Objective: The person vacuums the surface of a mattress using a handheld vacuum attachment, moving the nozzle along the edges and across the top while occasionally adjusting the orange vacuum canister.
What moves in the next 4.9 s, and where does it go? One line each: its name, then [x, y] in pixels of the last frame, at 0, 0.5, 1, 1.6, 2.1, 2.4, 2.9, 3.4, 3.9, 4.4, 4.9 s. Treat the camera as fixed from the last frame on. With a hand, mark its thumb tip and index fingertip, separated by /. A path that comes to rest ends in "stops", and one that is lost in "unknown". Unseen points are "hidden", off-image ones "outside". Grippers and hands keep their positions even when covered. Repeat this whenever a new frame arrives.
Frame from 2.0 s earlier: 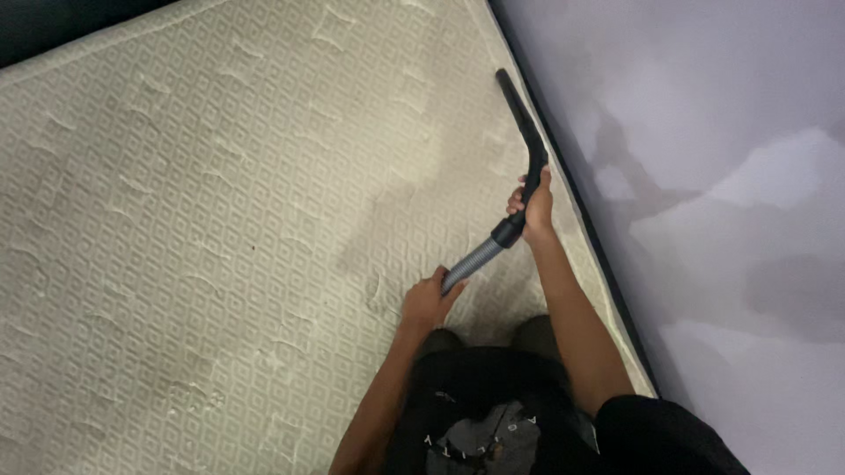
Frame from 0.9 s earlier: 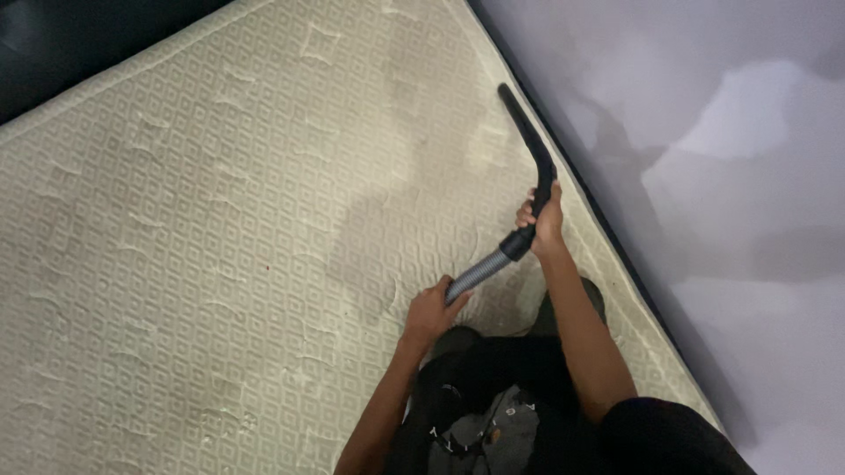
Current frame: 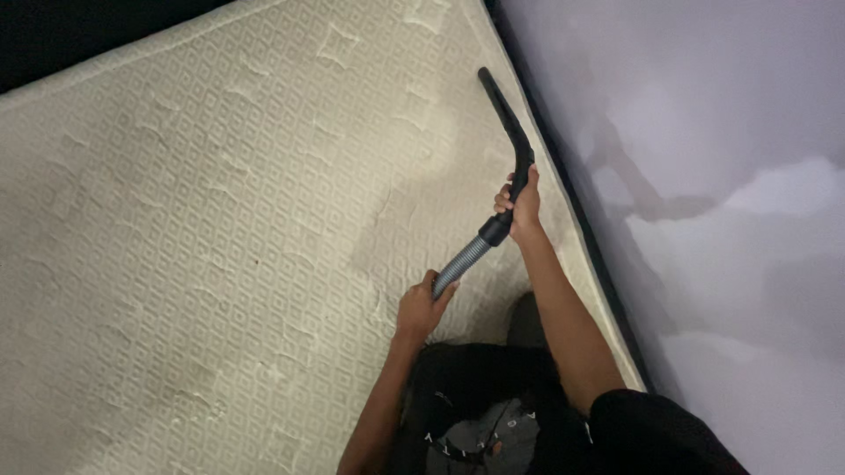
black vacuum wand with grey hose: [522, 172] [511, 165] [516, 201] [501, 160] [508, 192] [499, 166] [509, 186] [513, 174] [512, 170] [524, 190] [517, 171]
left hand: [456, 283]/[438, 278] [456, 283]/[437, 279] [463, 320]/[445, 315] [458, 281]/[438, 278] [466, 311]/[446, 306] [460, 287]/[443, 285] [467, 304]/[447, 297] [466, 293]/[447, 288] [468, 288]/[447, 284] [466, 306]/[445, 293] [467, 290]/[447, 288]
right hand: [537, 166]/[511, 179] [526, 156]/[502, 171] [531, 192]/[506, 208] [515, 147]/[492, 165] [521, 184]/[497, 200] [513, 155]/[490, 174] [523, 176]/[499, 192] [528, 161]/[503, 177] [528, 156]/[503, 173] [539, 182]/[512, 195] [533, 159]/[507, 175]

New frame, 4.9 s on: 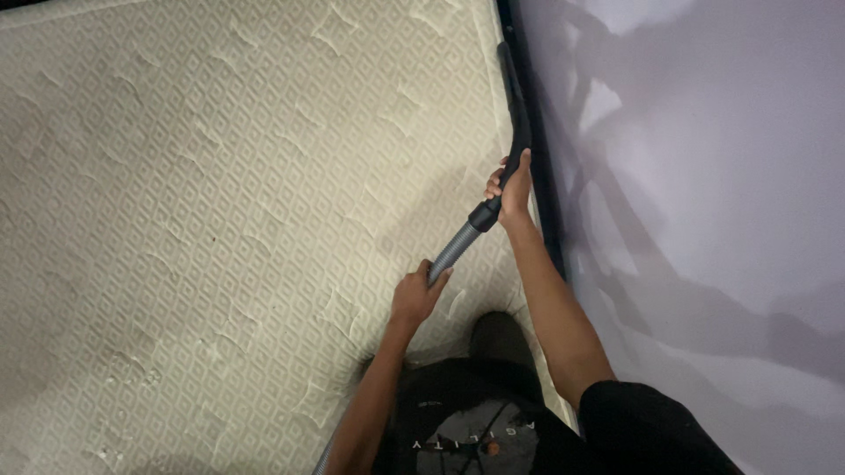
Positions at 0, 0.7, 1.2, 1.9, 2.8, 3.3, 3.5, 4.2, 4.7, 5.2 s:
black vacuum wand with grey hose: [514, 158] [444, 150] [485, 149] [420, 146] [459, 137] [440, 134] [461, 134] [441, 135] [479, 136] [510, 143]
left hand: [450, 270]/[430, 268] [414, 276]/[398, 278] [439, 270]/[421, 272] [403, 276]/[389, 279] [428, 266]/[410, 265] [417, 264]/[401, 265] [429, 262]/[412, 264] [420, 264]/[404, 266] [443, 261]/[423, 261] [463, 267]/[443, 264]
right hand: [531, 150]/[503, 163] [458, 140]/[438, 159] [500, 141]/[478, 159] [429, 136]/[417, 159] [472, 124]/[456, 148] [450, 120]/[437, 146] [471, 122]/[457, 146] [450, 122]/[437, 147] [489, 123]/[473, 148] [519, 132]/[501, 154]

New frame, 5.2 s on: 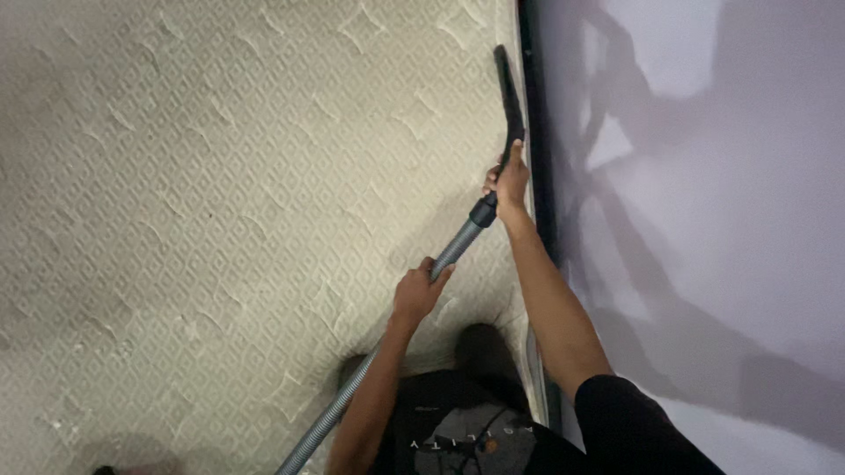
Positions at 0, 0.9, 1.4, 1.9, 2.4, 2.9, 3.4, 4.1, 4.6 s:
black vacuum wand with grey hose: [510, 150] [475, 158] [397, 163] [282, 193] [204, 223] [164, 227] [127, 242] [93, 271] [78, 276]
left hand: [452, 267]/[433, 264] [439, 285]/[420, 288] [378, 300]/[364, 306] [298, 330]/[289, 326] [208, 334]/[216, 328] [228, 338]/[226, 329] [214, 342]/[221, 338] [211, 343]/[209, 349] [205, 344]/[213, 348]
right hand: [519, 141]/[501, 162] [480, 152]/[466, 175] [406, 153]/[396, 177] [287, 176]/[281, 201] [203, 209]/[201, 233] [161, 213]/[164, 237] [119, 227]/[133, 250] [78, 258]/[102, 281] [65, 262]/[100, 284]

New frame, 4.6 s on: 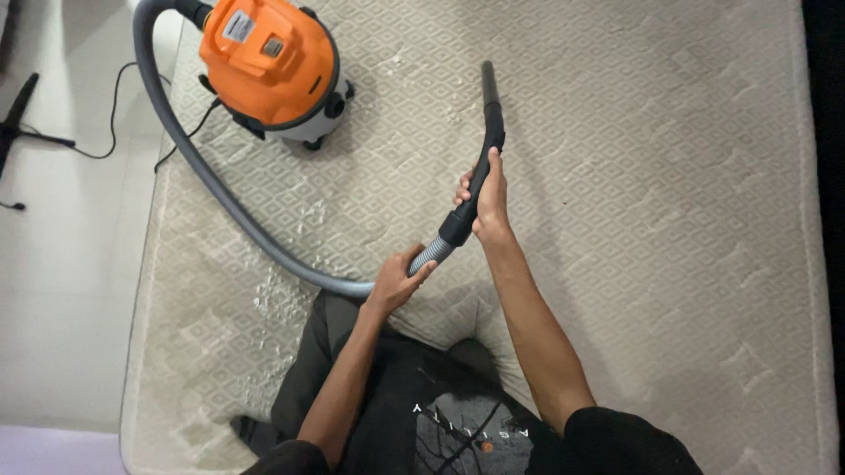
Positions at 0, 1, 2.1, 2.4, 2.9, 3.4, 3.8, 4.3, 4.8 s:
black vacuum wand with grey hose: [486, 158] [448, 156] [435, 127] [461, 140] [519, 184] [617, 241] [685, 301] [752, 355] [763, 357]
orange vacuum canister: [273, 66] [273, 66] [247, 89] [249, 95] [311, 108] [447, 126] [533, 137] [622, 153] [653, 190]
left hand: [436, 262]/[426, 261] [387, 212]/[389, 213] [253, 56]/[245, 73] [248, 57]/[247, 81] [299, 58]/[298, 84] [444, 68]/[432, 94] [536, 69]/[519, 92] [623, 87]/[600, 111] [681, 128]/[645, 146]
right hand: [497, 149]/[477, 171] [462, 143]/[438, 163] [445, 110]/[425, 132] [478, 124]/[448, 158] [539, 174]/[503, 196] [644, 238]/[595, 247] [713, 306]/[658, 303] [784, 365]/[719, 351] [795, 363]/[735, 355]

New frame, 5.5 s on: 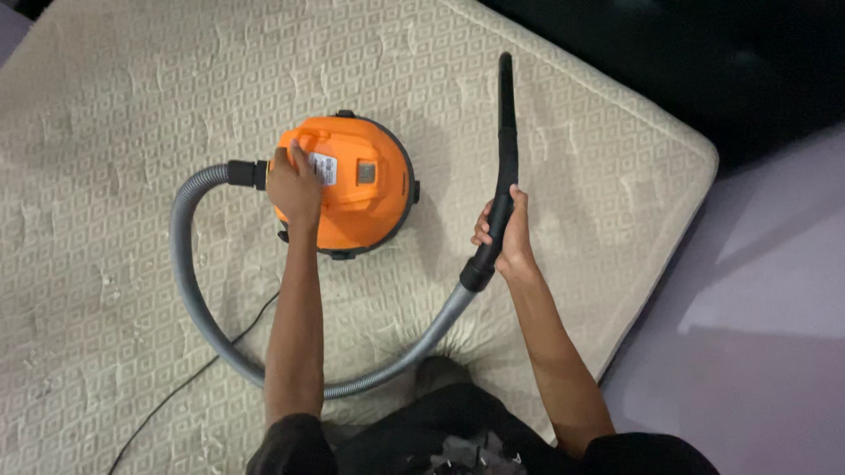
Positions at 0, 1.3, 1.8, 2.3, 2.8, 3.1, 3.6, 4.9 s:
black vacuum wand with grey hose: [503, 206] [585, 205] [616, 250] [654, 186] [685, 147] [658, 197] [643, 253] [668, 301]
orange vacuum canister: [343, 183] [392, 261] stops
left hand: [294, 140]/[293, 157] [575, 190]/[572, 185] [639, 245]/[621, 248] [714, 160]/[704, 171] [784, 139]/[763, 160] [727, 186]/[717, 195] [658, 237]/[654, 250] [684, 304]/[681, 275]
right hand: [521, 187]/[491, 214] [613, 196]/[560, 216] [612, 266]/[572, 258] [507, 273]/[522, 264] [526, 318]/[521, 319] [593, 356]/[594, 358] [682, 386]/[701, 383] [687, 424]/[707, 407]

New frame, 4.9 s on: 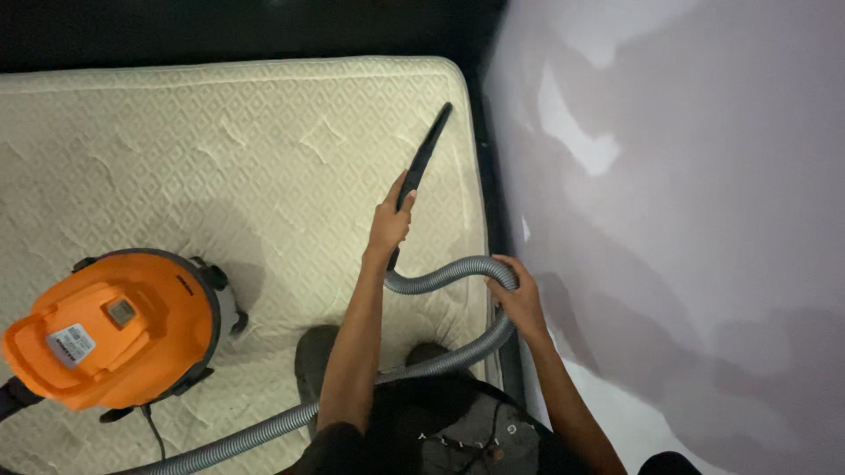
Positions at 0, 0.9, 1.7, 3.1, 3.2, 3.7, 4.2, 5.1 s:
black vacuum wand with grey hose: [405, 198] [421, 151] [400, 143] [328, 131] [329, 133] [368, 150] [378, 149] [356, 152]
left hand: [413, 192]/[405, 171] [432, 141]/[430, 118] [410, 138]/[406, 113] [339, 130]/[328, 107] [340, 129]/[329, 106] [379, 151]/[367, 119] [377, 141]/[374, 120] [360, 146]/[353, 120]
right hand: [485, 281]/[493, 257] [473, 261]/[488, 240] [450, 252]/[466, 227] [417, 240]/[427, 213] [419, 238]/[429, 213] [443, 245]/[461, 225] [438, 250]/[450, 232] [446, 251]/[452, 229]

